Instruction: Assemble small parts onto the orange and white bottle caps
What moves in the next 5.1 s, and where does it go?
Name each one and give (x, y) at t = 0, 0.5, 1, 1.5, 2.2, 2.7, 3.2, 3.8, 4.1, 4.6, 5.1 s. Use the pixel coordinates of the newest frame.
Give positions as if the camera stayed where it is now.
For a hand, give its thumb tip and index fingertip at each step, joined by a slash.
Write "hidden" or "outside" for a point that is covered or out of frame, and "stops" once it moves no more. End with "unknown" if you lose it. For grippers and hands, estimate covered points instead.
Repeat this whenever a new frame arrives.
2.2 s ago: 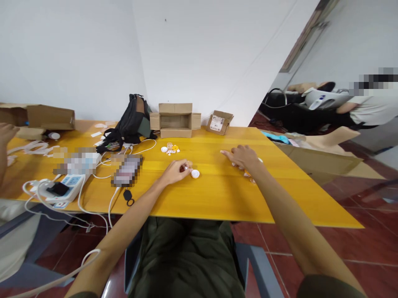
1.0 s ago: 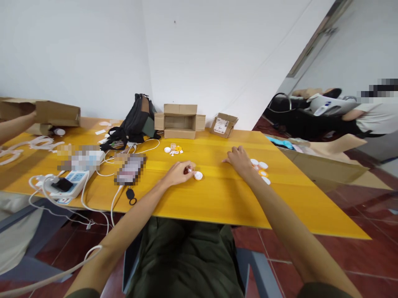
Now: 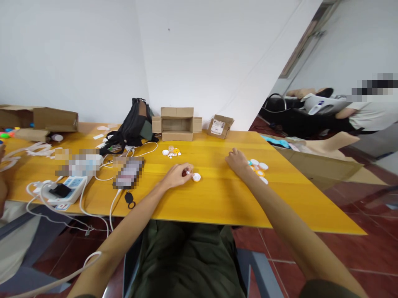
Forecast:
left hand: (192, 175)/(188, 176) (193, 171)/(187, 172) (191, 165)/(184, 167) (192, 166)/(186, 166) (195, 170)/(193, 167) stops
right hand: (228, 161)/(224, 164) (193, 176)/(192, 166) (192, 170)/(188, 166) (191, 176)/(191, 164) (191, 172)/(190, 170) (193, 169)/(194, 171) (194, 169)/(195, 172) (194, 169)/(194, 172) stops

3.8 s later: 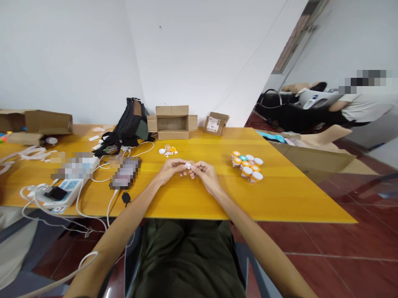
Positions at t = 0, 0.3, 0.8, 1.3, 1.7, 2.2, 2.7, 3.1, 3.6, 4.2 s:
left hand: (189, 167)/(191, 165) (189, 167)/(191, 165) (190, 167)/(190, 166) (191, 169)/(191, 166) (191, 167)/(190, 164) (189, 169)/(188, 169) (186, 169)/(189, 168) (191, 166)/(191, 163) (186, 162)/(185, 161) (186, 161)/(183, 161)
right hand: (190, 167)/(191, 170) (190, 166)/(191, 170) (189, 165)/(189, 170) (191, 164)/(191, 171) (192, 162)/(191, 170) (202, 156)/(200, 162) (198, 159)/(196, 165) (191, 163)/(190, 170) (193, 164)/(192, 167) (193, 174)/(195, 168)

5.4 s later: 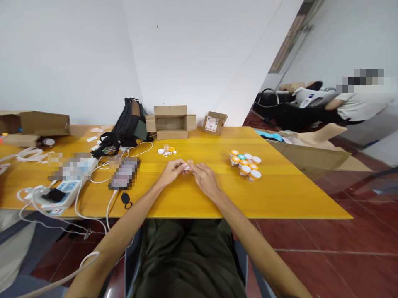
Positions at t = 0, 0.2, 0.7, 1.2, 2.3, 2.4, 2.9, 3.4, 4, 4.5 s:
left hand: (189, 164)/(188, 170) (189, 163)/(189, 168) (189, 165)/(192, 165) (188, 165)/(192, 163) (184, 166)/(187, 165) (184, 166)/(188, 165) (187, 172)/(187, 169) (190, 175)/(188, 170) (190, 171)/(189, 169) (189, 173)/(188, 172)
right hand: (193, 170)/(184, 172) (192, 168)/(185, 173) (192, 167)/(189, 174) (192, 165)/(190, 174) (188, 171)/(185, 171) (191, 170)/(188, 169) (195, 172)/(192, 168) (194, 172)/(192, 164) (193, 172)/(192, 165) (185, 172)/(188, 165)

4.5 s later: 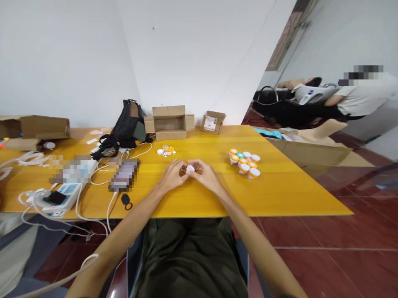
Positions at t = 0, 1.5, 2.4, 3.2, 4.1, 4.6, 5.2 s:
white round cap: (190, 170) (190, 171) (198, 167) (198, 170) hidden hidden hidden
left hand: (189, 172)/(188, 172) (190, 175)/(188, 173) (191, 180)/(189, 174) (189, 176)/(189, 177) (191, 177)/(187, 178) (184, 171)/(183, 173) (192, 181)/(191, 174)
right hand: (185, 172)/(187, 165) (187, 172)/(185, 170) (196, 163)/(195, 169) (193, 172)/(191, 174) (192, 177)/(190, 179) (191, 176)/(192, 179) (196, 170)/(194, 173)

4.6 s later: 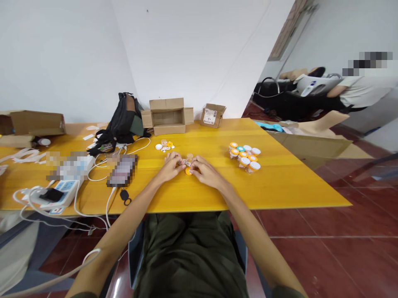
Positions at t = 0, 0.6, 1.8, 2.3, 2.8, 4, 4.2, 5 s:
left hand: (183, 166)/(182, 168) (191, 175)/(190, 169) (183, 175)/(184, 171) (183, 177)/(184, 171) (190, 171)/(188, 169) (189, 168)/(188, 168) stops

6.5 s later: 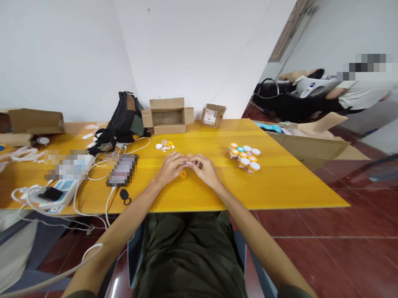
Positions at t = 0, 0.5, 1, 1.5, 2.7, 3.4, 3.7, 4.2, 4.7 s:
left hand: (188, 164)/(191, 162) (188, 165)/(191, 164) (189, 166)/(191, 166) (190, 167)/(192, 167) (187, 166)/(189, 167) (186, 169)/(190, 170) (186, 168)/(190, 168) (194, 184)/(189, 154) (198, 166)/(197, 150)
right hand: (187, 163)/(187, 167) (188, 163)/(189, 167) (191, 166)/(192, 169) (189, 165)/(192, 170) (192, 171)/(192, 174) (194, 172)/(192, 173) (195, 169)/(192, 170) (194, 156)/(192, 155) (192, 147)/(188, 152)

